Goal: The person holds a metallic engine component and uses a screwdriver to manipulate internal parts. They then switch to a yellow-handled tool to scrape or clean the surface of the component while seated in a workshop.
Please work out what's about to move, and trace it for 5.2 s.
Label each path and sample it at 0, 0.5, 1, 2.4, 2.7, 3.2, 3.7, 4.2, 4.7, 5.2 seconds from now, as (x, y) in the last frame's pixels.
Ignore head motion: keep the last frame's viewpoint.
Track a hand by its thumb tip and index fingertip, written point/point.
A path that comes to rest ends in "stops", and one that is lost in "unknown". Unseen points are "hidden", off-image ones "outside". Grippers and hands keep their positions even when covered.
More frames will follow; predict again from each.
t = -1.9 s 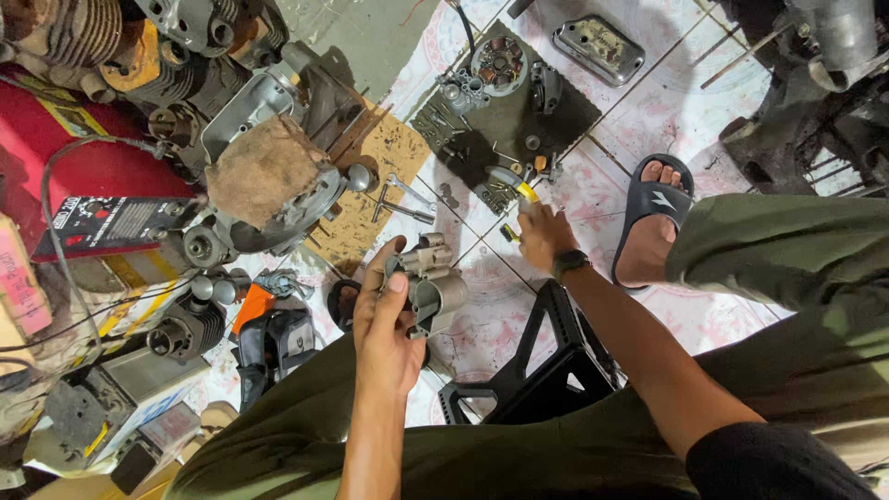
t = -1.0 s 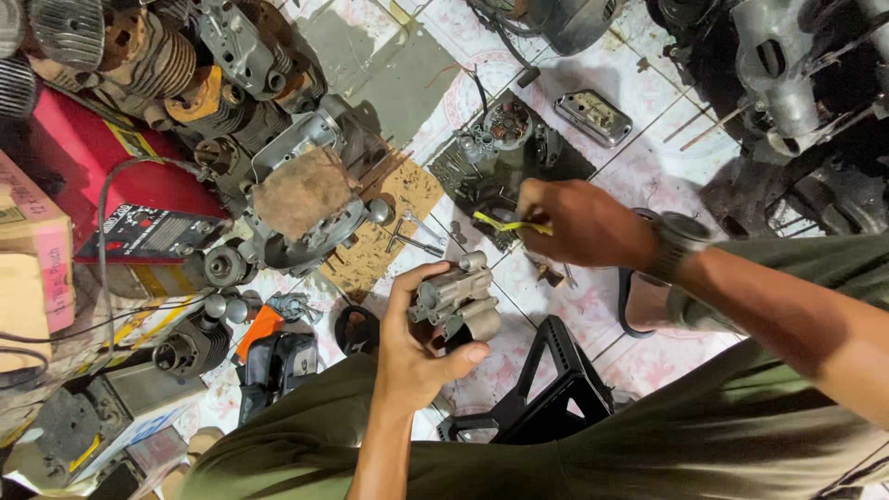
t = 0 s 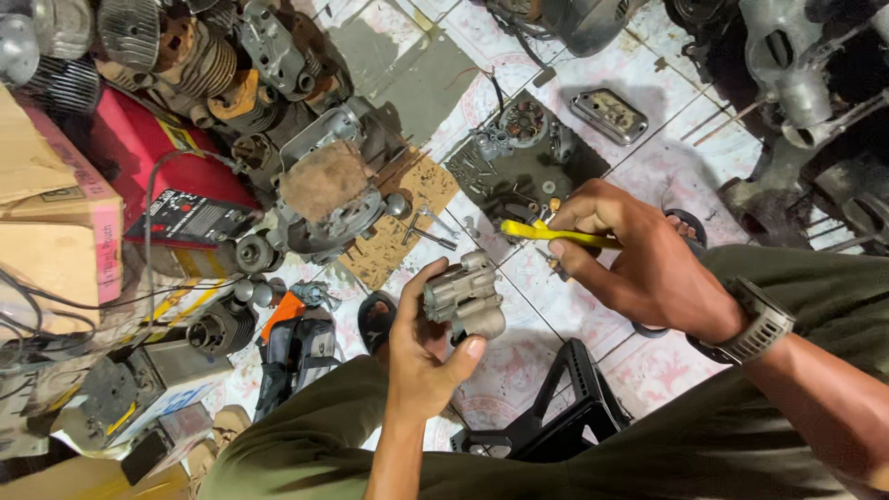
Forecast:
gray metal carburetor body: (464, 299) (454, 295) (464, 289) (446, 280) (446, 272) (441, 269) (433, 279) stops
yellow toothbrush: (558, 235) (559, 238) (548, 231) (541, 224) (541, 215) (544, 206) (513, 237) (480, 260) (499, 248) (507, 240)
left hand: (476, 338)/(446, 264) (470, 331)/(452, 264) (497, 323)/(453, 258) (485, 296)/(428, 242) (489, 290)/(430, 229) (484, 293)/(419, 232) (464, 312)/(406, 253) (471, 304)/(411, 251) stops
right hand: (558, 251)/(559, 231) (560, 251)/(563, 241) (553, 246)/(544, 231) (547, 233)/(541, 218) (544, 228)/(539, 209) (545, 221)/(542, 198) (536, 244)/(523, 231) (498, 270)/(492, 259) (513, 256)/(513, 258) (525, 248)/(517, 247)

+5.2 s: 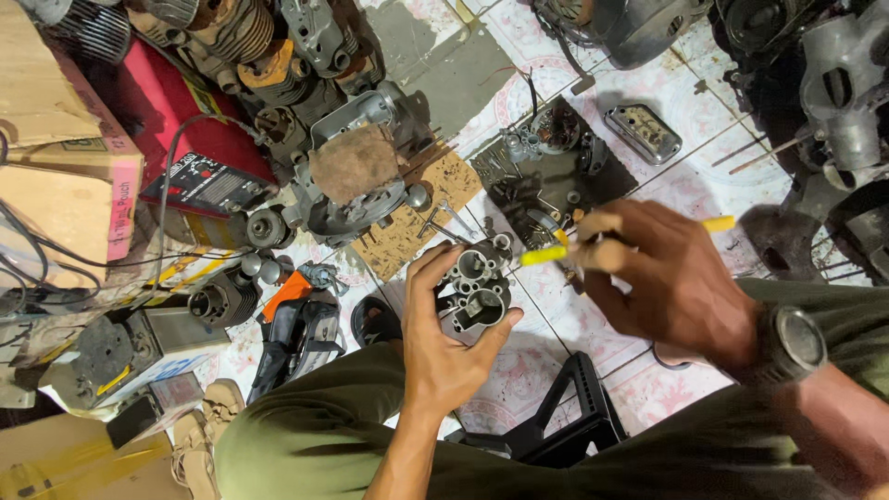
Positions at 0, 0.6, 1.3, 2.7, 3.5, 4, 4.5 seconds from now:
yellow toothbrush: (567, 251) (551, 270) (586, 238) (584, 267) (551, 300) (584, 267) (568, 273)
left hand: (514, 313)/(458, 253) (511, 314)/(451, 258) (500, 325)/(438, 261) (513, 315)/(456, 281) (483, 312)/(457, 277) (506, 315)/(471, 280) (502, 315)/(439, 258)
right hand: (580, 262)/(579, 261) (564, 279)/(554, 283) (592, 252)/(579, 222) (575, 284)/(570, 264) (554, 317)/(552, 318) (583, 282)/(562, 254) (577, 282)/(562, 269)

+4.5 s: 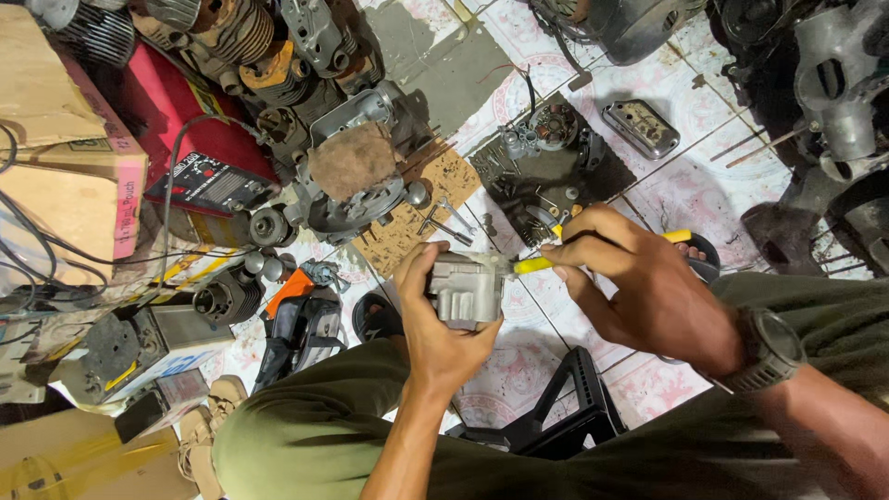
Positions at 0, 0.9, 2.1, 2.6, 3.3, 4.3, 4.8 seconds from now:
gray metal carburetor body: (467, 289) (475, 292) (488, 283) (497, 279) (501, 284) (487, 268) (490, 266)
yellow toothbrush: (553, 261) (534, 275) (536, 266) (576, 226) (548, 259) (527, 274) (529, 272)
left hand: (492, 305)/(429, 249) (501, 305)/(443, 253) (507, 307)/(452, 236) (513, 312)/(460, 233) (537, 322)/(465, 239) (516, 288)/(467, 264) (513, 291)/(467, 264)
right hand: (562, 270)/(547, 257) (543, 275)/(537, 281) (556, 270)/(537, 266) (576, 241)/(570, 209) (560, 270)/(553, 259) (541, 284)/(547, 294) (541, 280)/(549, 287)

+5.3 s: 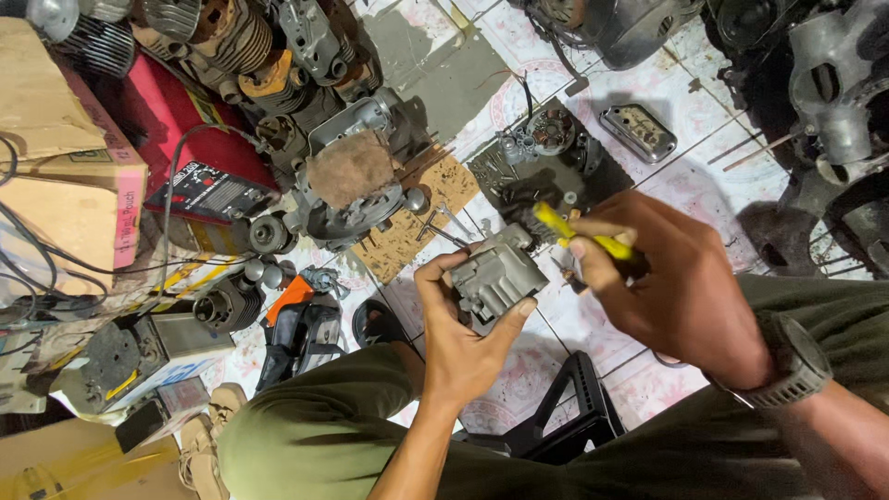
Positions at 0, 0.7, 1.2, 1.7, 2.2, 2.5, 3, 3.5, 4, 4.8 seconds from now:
gray metal carburetor body: (496, 278) (506, 291) (506, 295) (509, 294) (497, 295) (498, 296) (490, 299) (500, 306) (488, 298) (476, 289)
yellow toothbrush: (583, 236) (543, 269) (533, 270) (550, 266) (539, 270) (540, 272) (538, 275) (592, 224) (592, 248) (533, 286)
left hand: (527, 306)/(464, 262) (540, 316)/(491, 256) (543, 317)/(497, 262) (539, 319)/(488, 257) (527, 322)/(485, 256) (528, 320)/(487, 249) (520, 324)/(486, 251) (511, 338)/(491, 253) (477, 329)/(463, 266) (458, 304)/(457, 240)
right hand: (580, 248)/(582, 234) (547, 282)/(543, 268) (547, 277)/(542, 278) (559, 278)/(565, 278) (550, 280)/(546, 272) (545, 285)/(544, 273) (539, 284)/(536, 275) (587, 244)/(593, 232) (586, 264)/(581, 234) (548, 293)/(530, 289)

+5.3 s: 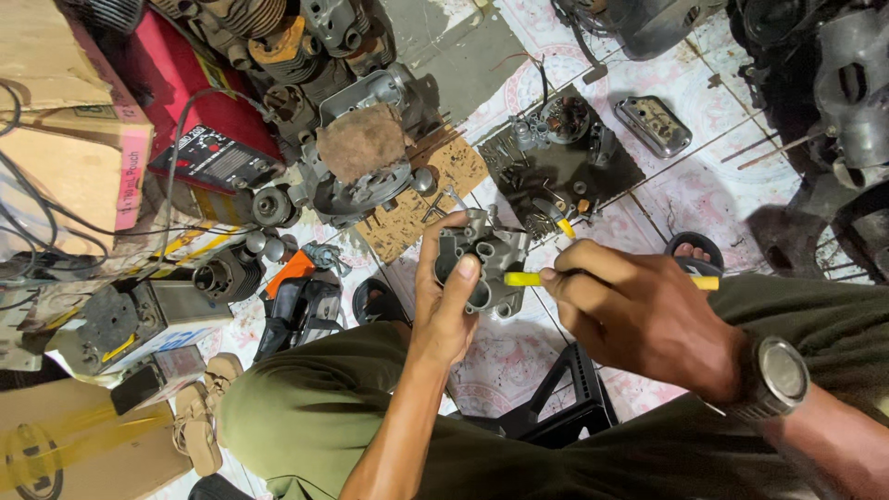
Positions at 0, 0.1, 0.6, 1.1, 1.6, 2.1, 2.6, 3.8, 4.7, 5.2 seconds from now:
gray metal carburetor body: (482, 264) (482, 267) (482, 267) (487, 272) (490, 278) (493, 280) (491, 281) (494, 273) (472, 266) (481, 268)
yellow toothbrush: (543, 279) (545, 264) (537, 270) (538, 277) (544, 287) (547, 288) (541, 282) (545, 272) (539, 292) (565, 250)
left hand: (470, 260)/(467, 223) (473, 263)/(469, 223) (471, 248)/(478, 221) (472, 247)/(487, 224) (473, 244)/(492, 234) (473, 243)/(491, 231) (476, 246)/(493, 236) (477, 240)/(487, 236) (460, 252)/(453, 218) (468, 256)/(464, 224)
right hand: (562, 291)/(567, 299) (564, 274)/(564, 282) (546, 276)/(567, 292) (554, 281)/(559, 292) (554, 287)/(568, 296) (561, 288)/(568, 297) (554, 279)/(588, 297) (553, 288)/(562, 285) (557, 305)/(551, 303) (579, 264)/(579, 261)

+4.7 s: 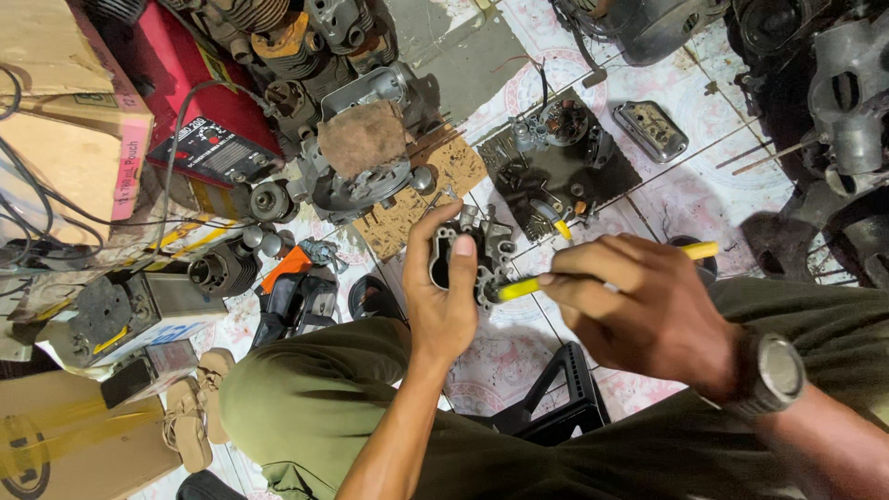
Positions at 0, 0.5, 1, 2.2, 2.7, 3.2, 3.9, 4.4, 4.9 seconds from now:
gray metal carburetor body: (474, 257) (482, 259) (482, 263) (489, 260) (490, 260) stops
yellow toothbrush: (539, 283) (566, 242) (572, 233) (545, 267) (547, 263) (554, 254) (550, 268) (541, 278) (541, 280)
left hand: (462, 242)/(456, 209) (469, 246)/(466, 215) (472, 248)/(468, 217) stops
right hand: (556, 296)/(551, 294) (579, 257)/(579, 253) (581, 248)/(594, 248) (561, 272)/(559, 264) (562, 266)/(560, 255) (570, 261)/(565, 264) (576, 271)/(573, 287) (573, 275)/(567, 297) (575, 278)/(561, 291)

